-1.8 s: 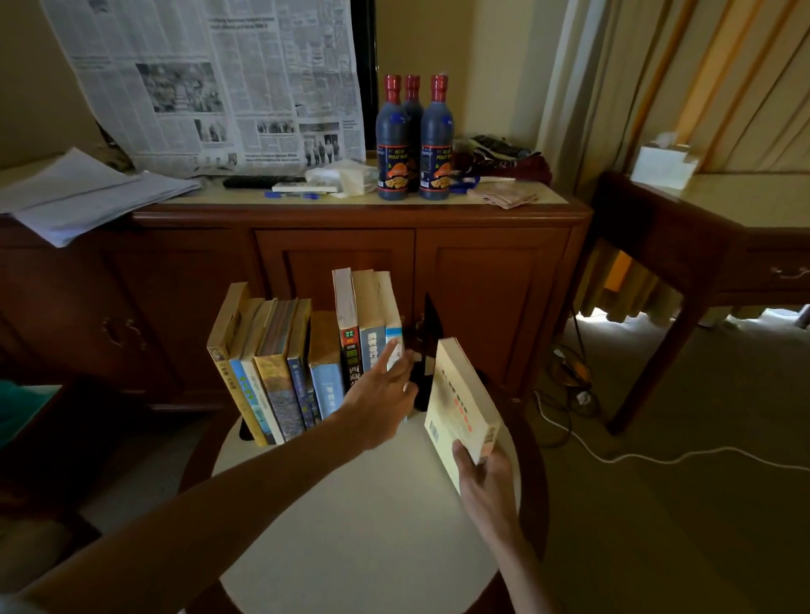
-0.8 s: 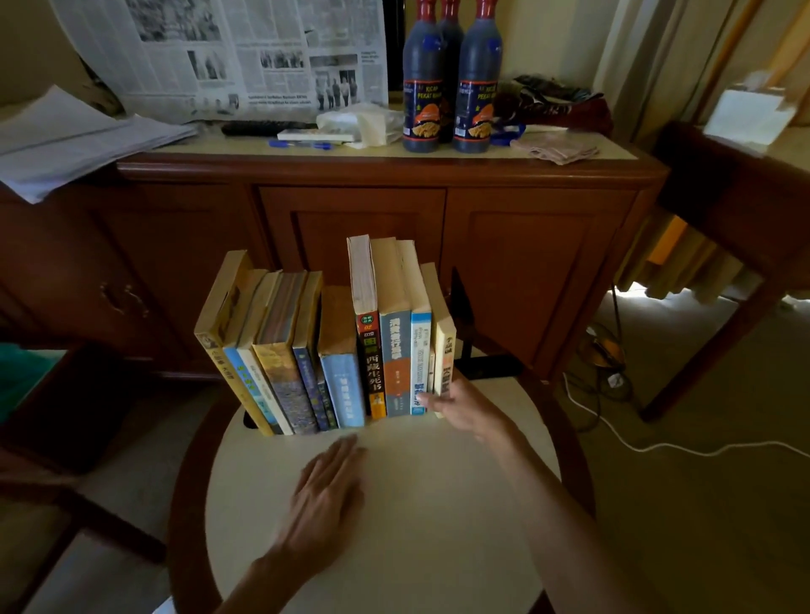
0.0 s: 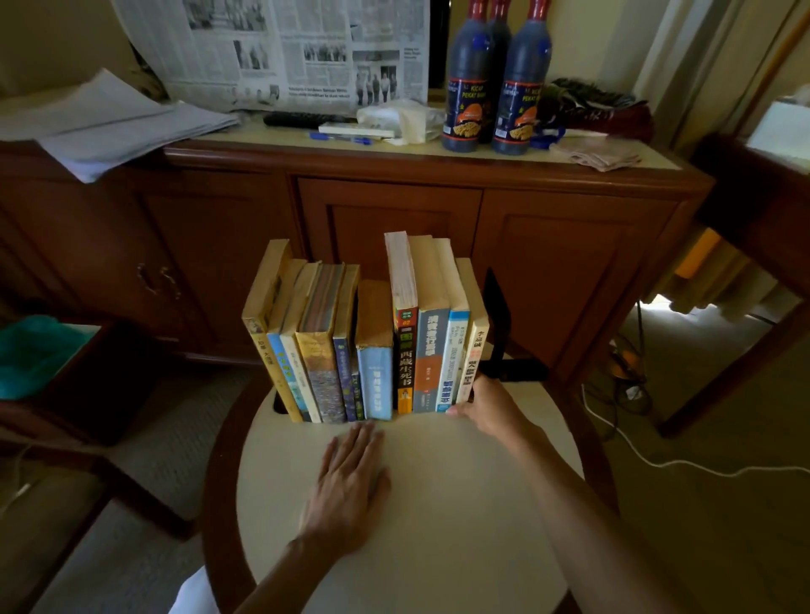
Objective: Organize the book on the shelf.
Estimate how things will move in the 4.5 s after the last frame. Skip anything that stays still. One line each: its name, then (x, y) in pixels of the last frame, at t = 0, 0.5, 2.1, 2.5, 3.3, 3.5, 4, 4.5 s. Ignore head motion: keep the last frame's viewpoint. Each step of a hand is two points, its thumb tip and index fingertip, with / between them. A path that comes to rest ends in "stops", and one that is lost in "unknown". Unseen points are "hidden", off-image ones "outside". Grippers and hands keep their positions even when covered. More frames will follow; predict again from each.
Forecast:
left hand: (388, 469)/(378, 425) (301, 362)/(295, 344) (333, 297)/(319, 289) (330, 301)/(319, 289) (454, 275)/(448, 236) (463, 293)/(459, 257) (454, 283)/(449, 260) (452, 287)/(454, 263)
right hand: (448, 411)/(452, 380) (377, 473)/(369, 444) (305, 392)/(265, 379) (308, 384)/(265, 376) (441, 380)/(396, 371) (430, 377)/(392, 364) (423, 376)/(390, 363) (423, 373)/(389, 361)

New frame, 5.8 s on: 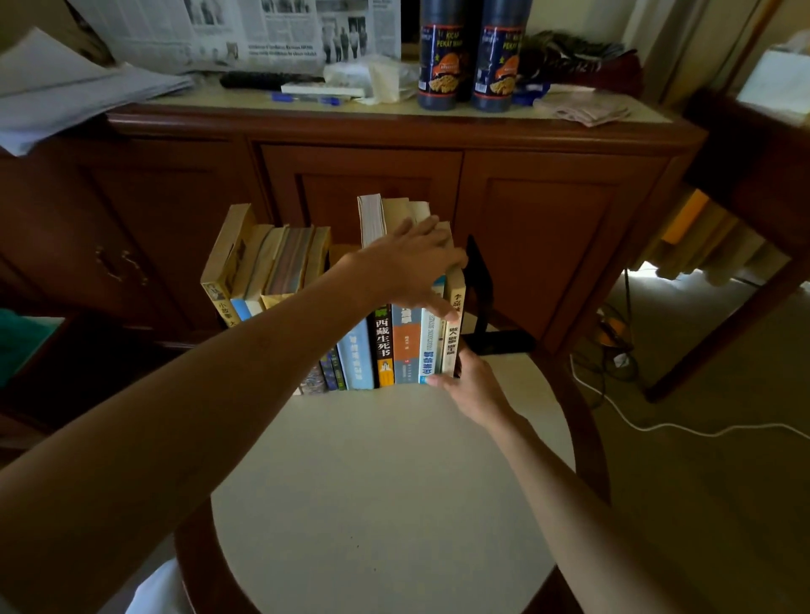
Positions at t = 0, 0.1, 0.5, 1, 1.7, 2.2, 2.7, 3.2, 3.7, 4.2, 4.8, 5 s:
left hand: (455, 317)/(464, 255) (454, 315)/(463, 253) (453, 314)/(459, 251) (453, 310)/(458, 257) (452, 314)/(459, 259) (460, 307)/(459, 253) (461, 308)/(458, 254) (459, 310)/(456, 261) (455, 310)/(454, 274) (458, 316)/(458, 266) (458, 318)/(464, 255) (457, 315)/(464, 254)
right hand: (428, 378)/(438, 346) (430, 377)/(439, 351) (430, 377)/(439, 356) (429, 375)/(440, 356) (431, 380)/(440, 357) (444, 377)/(446, 352) (440, 372)/(436, 368) (435, 379)/(433, 367) (438, 388)/(455, 345) (431, 380)/(445, 348) (414, 381)/(430, 322) (404, 378)/(416, 327)

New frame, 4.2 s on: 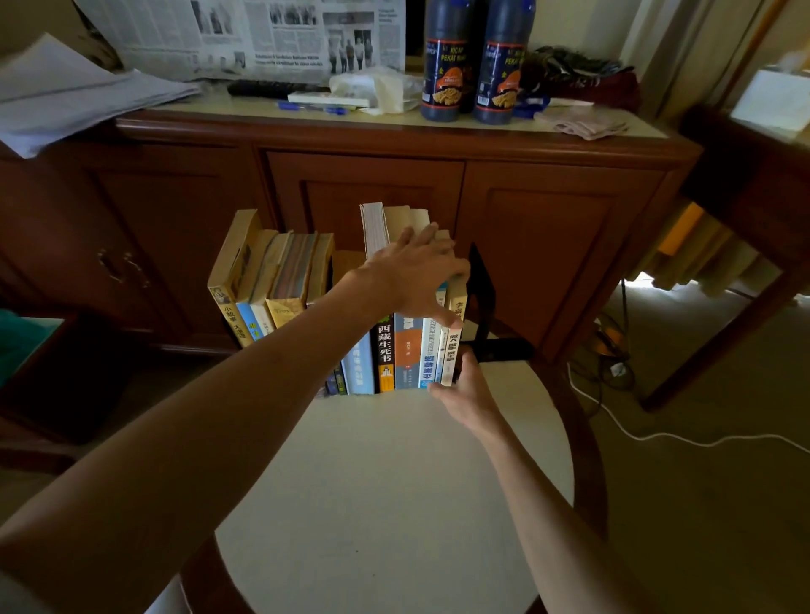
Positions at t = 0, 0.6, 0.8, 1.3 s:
right hand: (431, 386)/(445, 355) (415, 387)/(431, 329) (405, 384)/(417, 334) (416, 389)/(423, 334)

